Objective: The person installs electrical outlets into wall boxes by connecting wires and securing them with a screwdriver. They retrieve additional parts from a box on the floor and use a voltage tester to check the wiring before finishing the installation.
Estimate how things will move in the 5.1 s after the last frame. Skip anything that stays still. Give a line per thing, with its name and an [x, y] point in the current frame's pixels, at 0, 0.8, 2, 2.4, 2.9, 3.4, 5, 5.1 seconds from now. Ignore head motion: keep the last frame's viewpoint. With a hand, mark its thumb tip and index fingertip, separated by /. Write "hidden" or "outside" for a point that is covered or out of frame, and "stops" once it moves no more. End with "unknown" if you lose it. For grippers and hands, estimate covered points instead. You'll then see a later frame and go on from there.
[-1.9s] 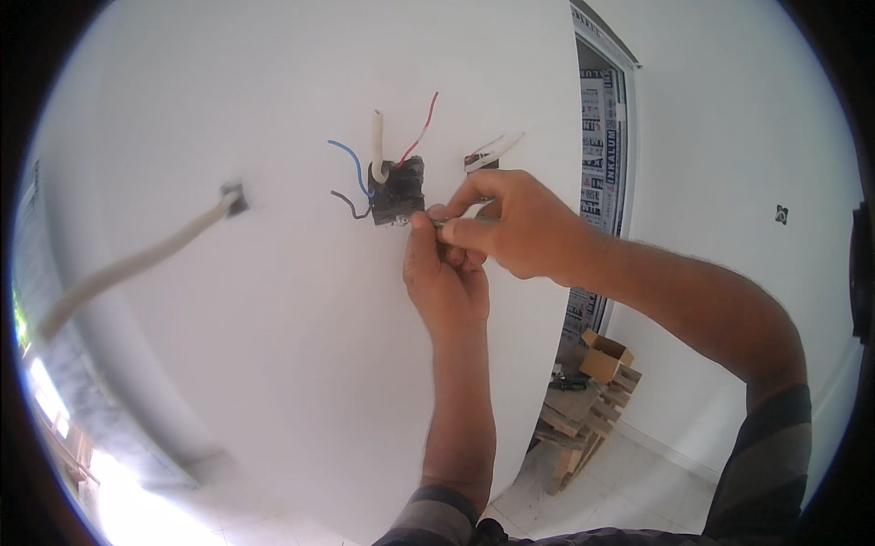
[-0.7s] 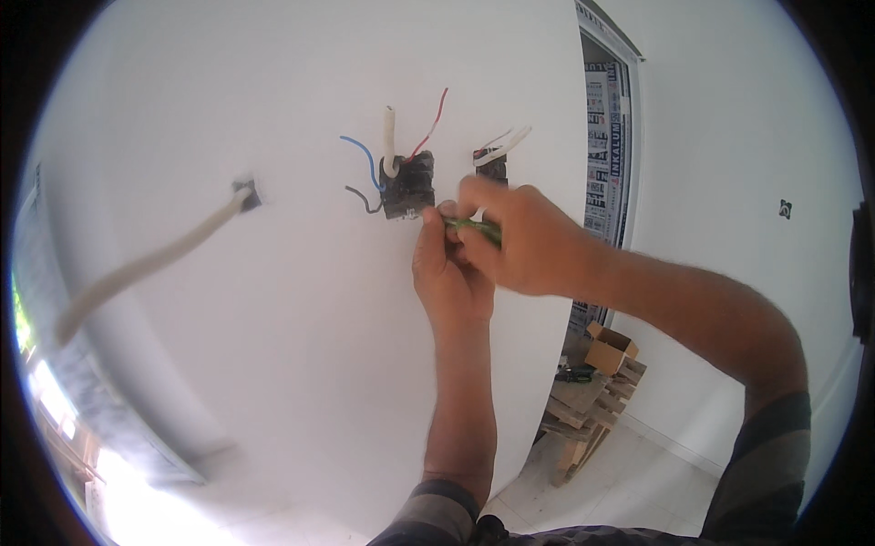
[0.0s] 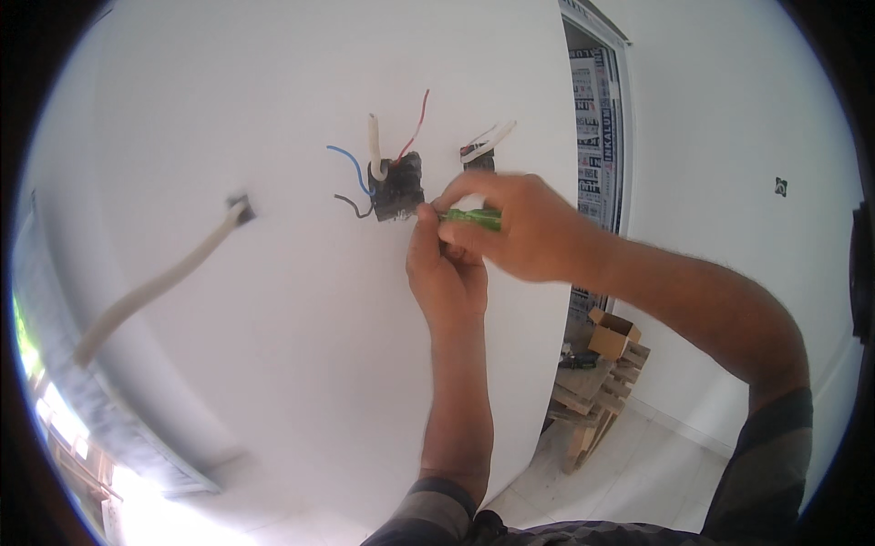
small light-green tester screwdriver: [469, 217] [446, 219] [457, 217] [472, 212] [481, 210] [475, 219] [575, 319] [579, 331]
left hand: [420, 208]/[447, 205] [419, 205]/[447, 199] [408, 211]/[431, 201] [417, 211]/[439, 200] [407, 210]/[427, 198] [420, 209]/[441, 203] [385, 224]/[375, 221] [383, 224]/[372, 222]
right hand: [466, 229]/[462, 211] [466, 232]/[469, 218] [466, 231]/[475, 234] [475, 226]/[476, 217] [474, 228]/[478, 226] [474, 240]/[471, 218] [574, 326]/[567, 315] [579, 340]/[573, 329]

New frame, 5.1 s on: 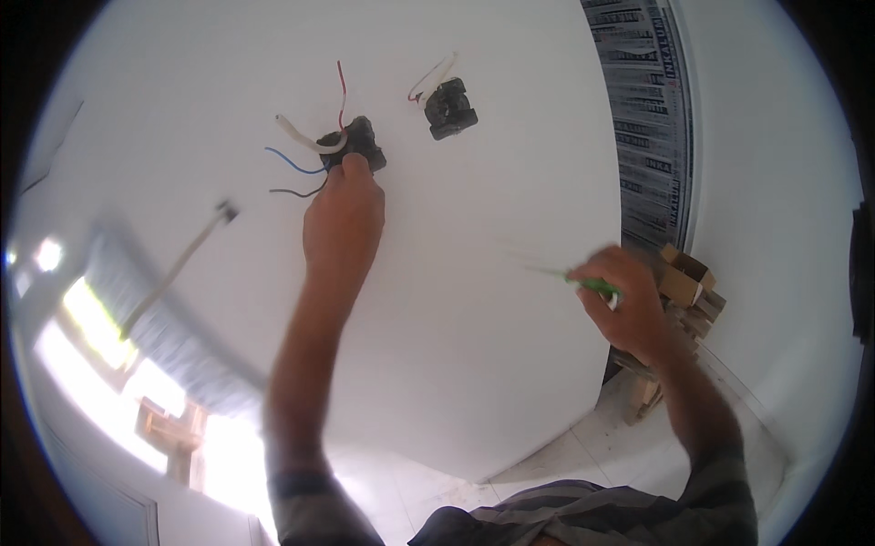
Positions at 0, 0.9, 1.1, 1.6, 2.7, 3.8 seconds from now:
small light-green tester screwdriver: [585, 283] [639, 389] [637, 392] hidden hidden [630, 446]
left hand: [367, 180]/[354, 181] [381, 206]/[375, 200] [377, 188]/[367, 189] [365, 176]/[353, 185] [535, 457]/[531, 456] [527, 463]/[519, 463]
right hand: [586, 292]/[576, 280] [641, 393]/[641, 391] [642, 397]/[641, 394] [631, 412]/[631, 410] [415, 155]/[408, 148] [628, 436]/[628, 435]

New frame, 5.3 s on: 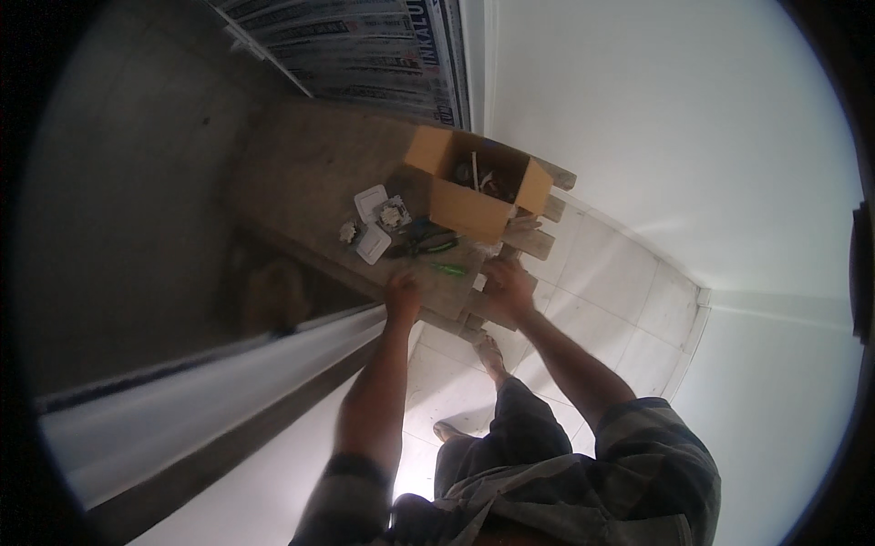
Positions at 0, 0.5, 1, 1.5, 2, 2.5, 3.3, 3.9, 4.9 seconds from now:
cardboard box with dividers: hidden hidden hidden [501, 526] [501, 526] [501, 526] [501, 526] [503, 525] [465, 499]
left hand: [412, 281]/[412, 273] [411, 291]/[413, 285] [434, 390]/[432, 381] [457, 500]/[454, 493] [536, 517]/[549, 501] [522, 522]/[529, 509] outside [495, 539]/[496, 533] [504, 545]/[505, 541]
right hand: [490, 279]/[484, 269] [533, 268]/[530, 264] [485, 304]/[486, 301] [500, 368]/[503, 370] [441, 456]/[443, 456] [403, 500]/[404, 499] outside [511, 545]/[509, 544] [506, 532]/[506, 530]

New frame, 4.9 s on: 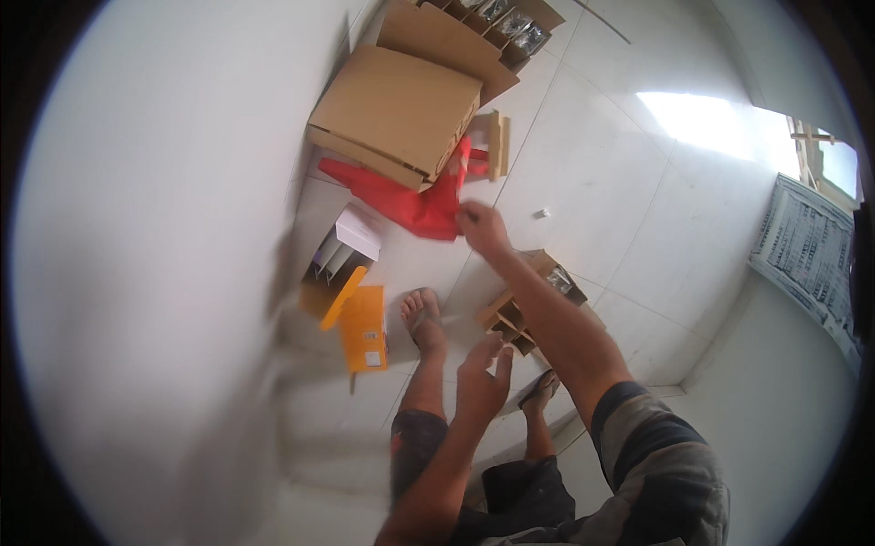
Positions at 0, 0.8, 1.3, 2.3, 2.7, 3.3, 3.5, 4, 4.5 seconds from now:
red fabric bag: [414, 202] [457, 255] [459, 263] [494, 324] [454, 300] [438, 287] [437, 293] [442, 306] [454, 304]
large dark-green and black screwdriver: hidden hidden hidden hidden hidden hidden hidden [555, 320] [524, 353]
long green and black screwdriver: hidden [503, 221] [489, 263] [507, 309] [517, 338] [434, 271] [446, 284] [554, 338] [528, 369]
left hand: [508, 350]/[499, 335] [515, 359]/[508, 344] [508, 356]/[501, 342] [461, 344]/[460, 340] [464, 346]/[459, 339] [453, 343]/[453, 347] [447, 347]/[446, 349] [412, 348]/[408, 344] [436, 348]/[429, 344]
right hand: [460, 214]/[458, 211] [496, 224]/[501, 226] [495, 246]/[493, 249] [499, 408]/[491, 399] [507, 299]/[488, 305] [438, 276]/[438, 276] [429, 279]/[430, 277] [543, 337]/[538, 319] [533, 341]/[528, 346]

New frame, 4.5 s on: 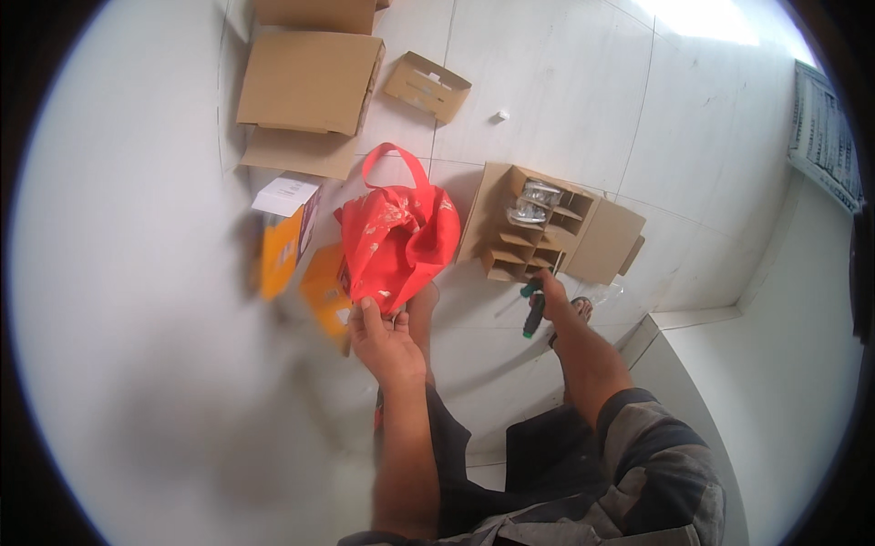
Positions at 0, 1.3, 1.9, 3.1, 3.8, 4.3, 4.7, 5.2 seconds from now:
red fabric bag: [398, 246] [423, 216] stops
large dark-green and black screwdriver: [529, 288] [526, 508] hidden [659, 459] [626, 503] [617, 517] [611, 524] [613, 524]
long green and black screwdriver: [537, 306] [550, 521] hidden [546, 517] [559, 498] stops
left hand: [363, 298]/[366, 294] [499, 515]/[524, 486] [449, 507]/[444, 500] [649, 460]/[651, 460] [611, 505]/[610, 501] [603, 519]/[604, 518] [601, 522]/[608, 527] [606, 524]/[603, 525]
right hand: [537, 272]/[534, 279] [525, 536]/[520, 515] [530, 515]/[527, 504] [549, 520]/[551, 520] [557, 504]/[560, 501] [581, 491]/[582, 488] stops

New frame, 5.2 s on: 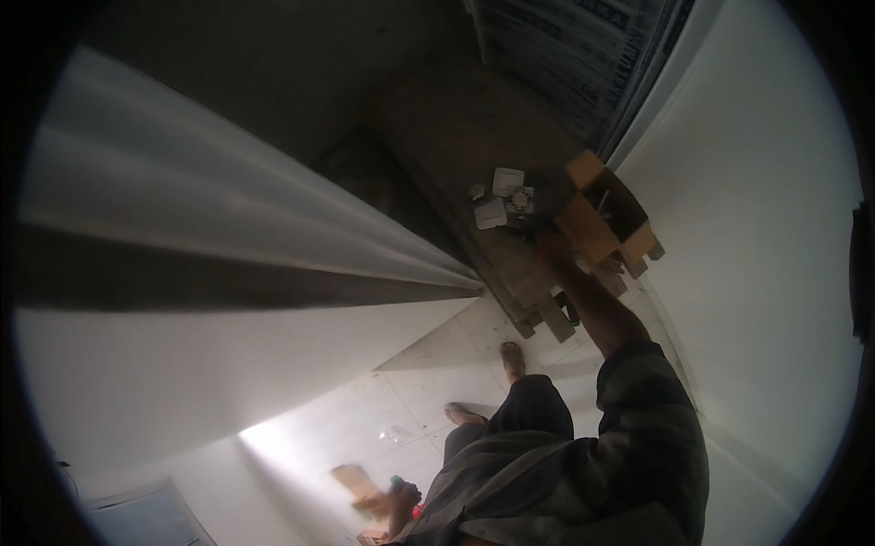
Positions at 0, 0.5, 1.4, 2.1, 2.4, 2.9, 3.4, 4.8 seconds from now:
black and green pliers: [539, 235] [551, 230] [369, 488] hidden hidden hidden hidden hidden
large dark-green and black screwdriver: [398, 485] [359, 447] hidden hidden hidden hidden hidden hidden
left hand: [407, 483]/[409, 487] [364, 444]/[362, 445] unknown
right hand: [535, 238]/[537, 228] [556, 229]/[563, 211] [423, 453]/[429, 423] unknown

